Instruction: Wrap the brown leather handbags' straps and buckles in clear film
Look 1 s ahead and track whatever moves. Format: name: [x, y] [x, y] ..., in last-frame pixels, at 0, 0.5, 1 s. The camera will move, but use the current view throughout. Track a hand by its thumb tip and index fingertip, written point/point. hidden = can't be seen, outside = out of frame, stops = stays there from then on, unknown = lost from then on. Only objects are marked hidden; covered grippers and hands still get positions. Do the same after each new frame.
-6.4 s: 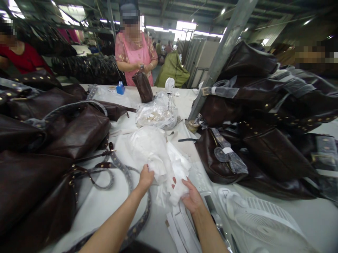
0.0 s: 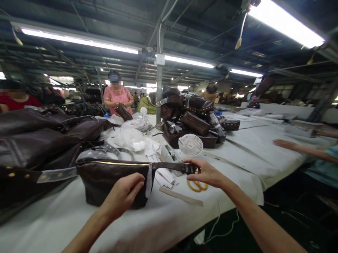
left hand: [143, 183]/[145, 187] [180, 160]/[181, 157] [170, 151]/[170, 148]
right hand: [188, 179]/[182, 165] [184, 157]/[175, 138] [171, 145]/[168, 139]

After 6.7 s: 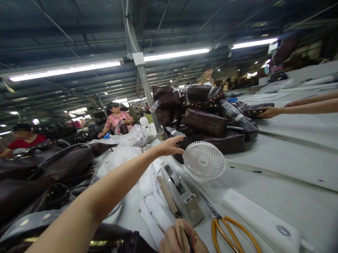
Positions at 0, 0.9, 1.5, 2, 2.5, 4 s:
brown leather handbag with gold zipper: [108, 242] [116, 246] outside hidden hidden outside
translucent film strip: hidden hidden hidden hidden [98, 189] outside
left hand: [180, 153]/[184, 140] [189, 150]/[197, 143] [140, 183]/[139, 183] [140, 194]/[138, 190] [107, 184]/[110, 192] outside

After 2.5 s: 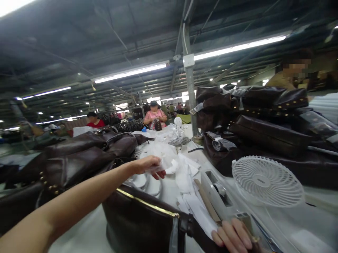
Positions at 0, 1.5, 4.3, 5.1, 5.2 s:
brown leather handbag with gold zipper: hidden [95, 250] [93, 247] outside outside
translucent film strip: [155, 169] [130, 226] [131, 220] [98, 229] [90, 238]
left hand: [162, 167]/[163, 174] [130, 243]/outside [56, 219]/[79, 211] [120, 197]/[129, 197] [117, 211]/[125, 207]

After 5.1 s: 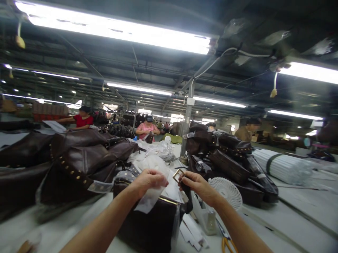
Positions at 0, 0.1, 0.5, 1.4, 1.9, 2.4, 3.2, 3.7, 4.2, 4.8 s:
brown leather handbag with gold zipper: [148, 221] [149, 225] [151, 226] [154, 221] [158, 218] [151, 218] [145, 223] [146, 225] [149, 228] [148, 228]
translucent film strip: [150, 196] [148, 198] [153, 201] [165, 211] [163, 214] [156, 223] [150, 226] [150, 219] [148, 217] [145, 203]
left hand: [167, 178]/[165, 182] [168, 184]/[165, 186] [173, 199]/[171, 202] [174, 214]/[166, 213] [177, 215]/[171, 217] [169, 226]/[169, 226] [165, 226]/[167, 225] [166, 211]/[167, 217] [169, 202]/[162, 214] [171, 195]/[165, 203]
right hand: [181, 179]/[179, 182] [184, 176]/[181, 179] [185, 185]/[178, 182] [182, 196]/[177, 192] [185, 198]/[179, 195] [184, 202]/[180, 202] [176, 210]/[172, 212] [174, 207]/[167, 199] [174, 206]/[166, 198] [177, 198]/[172, 198]

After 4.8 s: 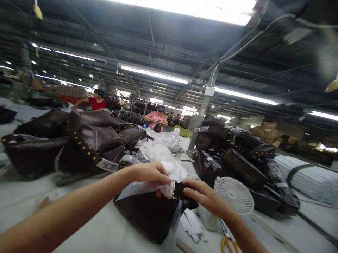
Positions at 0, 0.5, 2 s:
right hand: [182, 190]/[176, 188] [181, 193]/[179, 195] [181, 192]/[177, 189]

